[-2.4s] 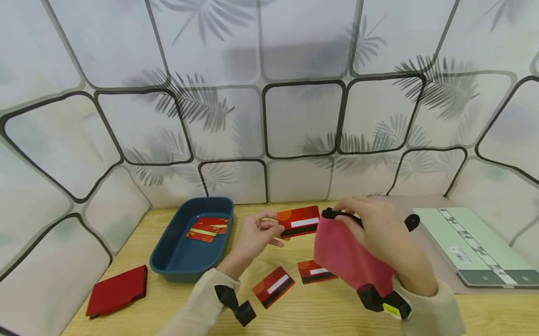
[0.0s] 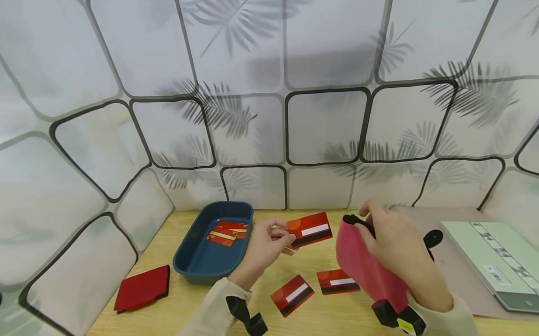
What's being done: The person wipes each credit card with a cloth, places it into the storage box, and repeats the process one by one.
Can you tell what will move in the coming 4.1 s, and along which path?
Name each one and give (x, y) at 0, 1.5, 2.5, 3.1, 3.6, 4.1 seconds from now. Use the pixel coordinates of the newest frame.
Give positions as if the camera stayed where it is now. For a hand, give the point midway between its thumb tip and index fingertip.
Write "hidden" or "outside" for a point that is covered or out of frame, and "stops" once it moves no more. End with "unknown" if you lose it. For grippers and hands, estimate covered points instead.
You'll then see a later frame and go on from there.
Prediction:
pink cloth with black trim: (364, 261) (337, 275) (358, 264) (373, 254) (377, 262) (343, 274)
red credit card: (309, 230) (313, 229) (319, 232) (320, 225) (319, 222) (325, 224)
left hand: (293, 234) (308, 237) (304, 234) (301, 227) (303, 225) (317, 229)
right hand: (358, 222) (326, 232) (352, 220) (367, 213) (368, 219) (329, 235)

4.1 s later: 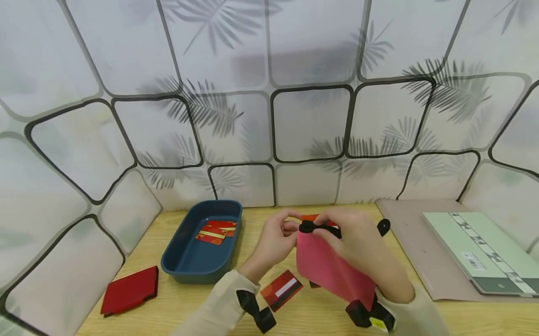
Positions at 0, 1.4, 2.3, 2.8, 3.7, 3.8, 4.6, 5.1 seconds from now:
pink cloth with black trim: (328, 266) (344, 256) (362, 251) (351, 260) (353, 259) (352, 260) (327, 277) (319, 273)
red credit card: (312, 219) (303, 231) (303, 222) (298, 221) (296, 219) (297, 221) (306, 223) (297, 228)
left hand: (304, 224) (289, 230) (284, 221) (280, 219) (281, 223) (281, 225) (295, 232) (300, 236)
right hand: (315, 229) (335, 215) (353, 208) (341, 218) (339, 218) (339, 219) (309, 241) (302, 235)

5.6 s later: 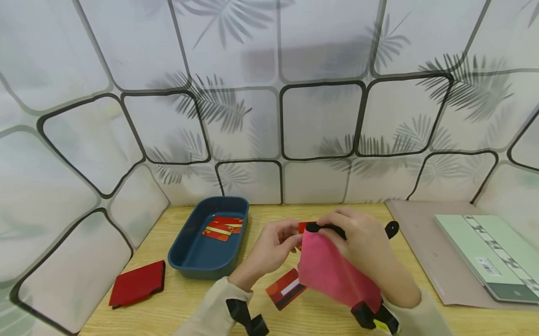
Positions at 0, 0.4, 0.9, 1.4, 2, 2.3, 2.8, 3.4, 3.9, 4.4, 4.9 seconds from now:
pink cloth with black trim: (333, 269) (346, 263) (359, 254) (367, 264) (327, 273) (326, 270) (344, 262) (367, 255) (330, 275) (326, 271) (342, 262)
left hand: (307, 234) (300, 234) (295, 231) (292, 230) (302, 230) (305, 234) (299, 231) (292, 226) (298, 229) (302, 235) (289, 230)
right hand: (318, 228) (333, 221) (349, 214) (351, 223) (311, 238) (314, 230) (335, 221) (356, 217) (315, 242) (312, 232) (332, 221)

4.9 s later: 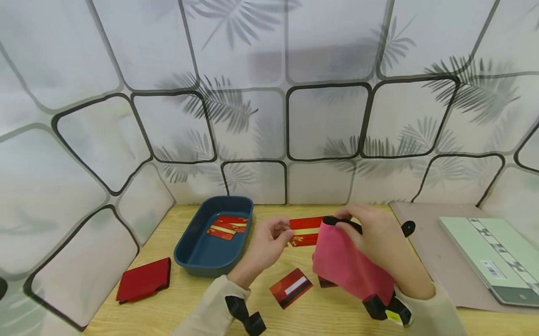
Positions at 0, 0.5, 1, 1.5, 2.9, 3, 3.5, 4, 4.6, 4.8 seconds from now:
pink cloth with black trim: (347, 262) (360, 253) (356, 255) (353, 257) (353, 258) (353, 258) (353, 260) stops
red credit card: (307, 231) (297, 228) (244, 208) (225, 222) (233, 225) stops
left hand: (294, 229) (279, 225) (229, 205) (213, 213) (253, 246) (262, 257) (280, 288) (279, 297) (287, 299) (286, 299)
right hand: (337, 221) (350, 214) (345, 217) (341, 219) (339, 221) (338, 221) (339, 222) (338, 222) stops

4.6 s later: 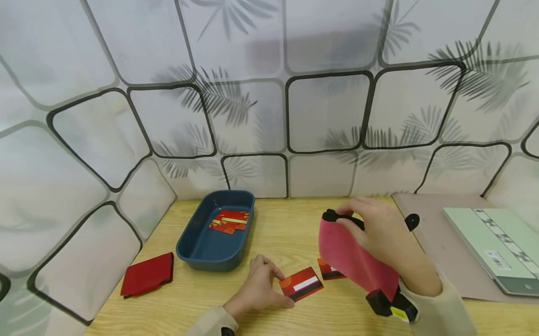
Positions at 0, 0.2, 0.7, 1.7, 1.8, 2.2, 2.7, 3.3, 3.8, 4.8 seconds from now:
pink cloth with black trim: (352, 255) (351, 254) (351, 256) (341, 266) (340, 266) (337, 260) (329, 259) (325, 259) (339, 254) (353, 259)
red credit card: (301, 285) (302, 284) (299, 276) (306, 225) (305, 225) (310, 222) (306, 219) (308, 223) (309, 226) (307, 217)
left hand: (289, 292) (289, 291) (285, 279) (300, 229) (300, 227) (301, 224) (304, 224) (304, 225) (296, 223) (290, 219)
right hand: (337, 217) (336, 217) (334, 217) (332, 220) (332, 220) (330, 221) (315, 223) (314, 223) (332, 217) (343, 217)

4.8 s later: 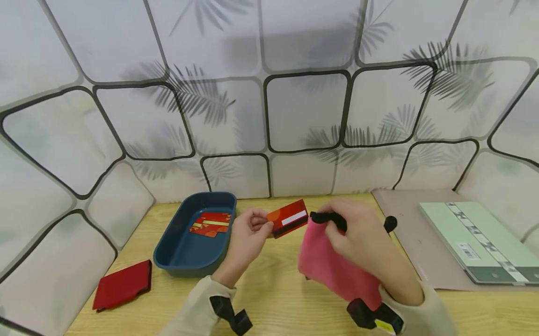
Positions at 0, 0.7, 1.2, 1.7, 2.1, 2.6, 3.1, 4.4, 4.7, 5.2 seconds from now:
pink cloth with black trim: (334, 259) (307, 266) (316, 262) (339, 247) (341, 260) (309, 260) (310, 266) (357, 241) (356, 254) (321, 271)
red credit card: (288, 218) (285, 223) (286, 226) (293, 220) (293, 219) (292, 215) (290, 221) (295, 223) (298, 223) (294, 225)
left hand: (271, 221) (284, 228) (279, 227) (275, 222) (276, 220) (287, 219) (285, 225) (273, 219) (277, 220) (287, 228)
right hand: (323, 218) (291, 231) (303, 222) (332, 206) (327, 218) (296, 224) (297, 230) (348, 203) (344, 213) (300, 236)

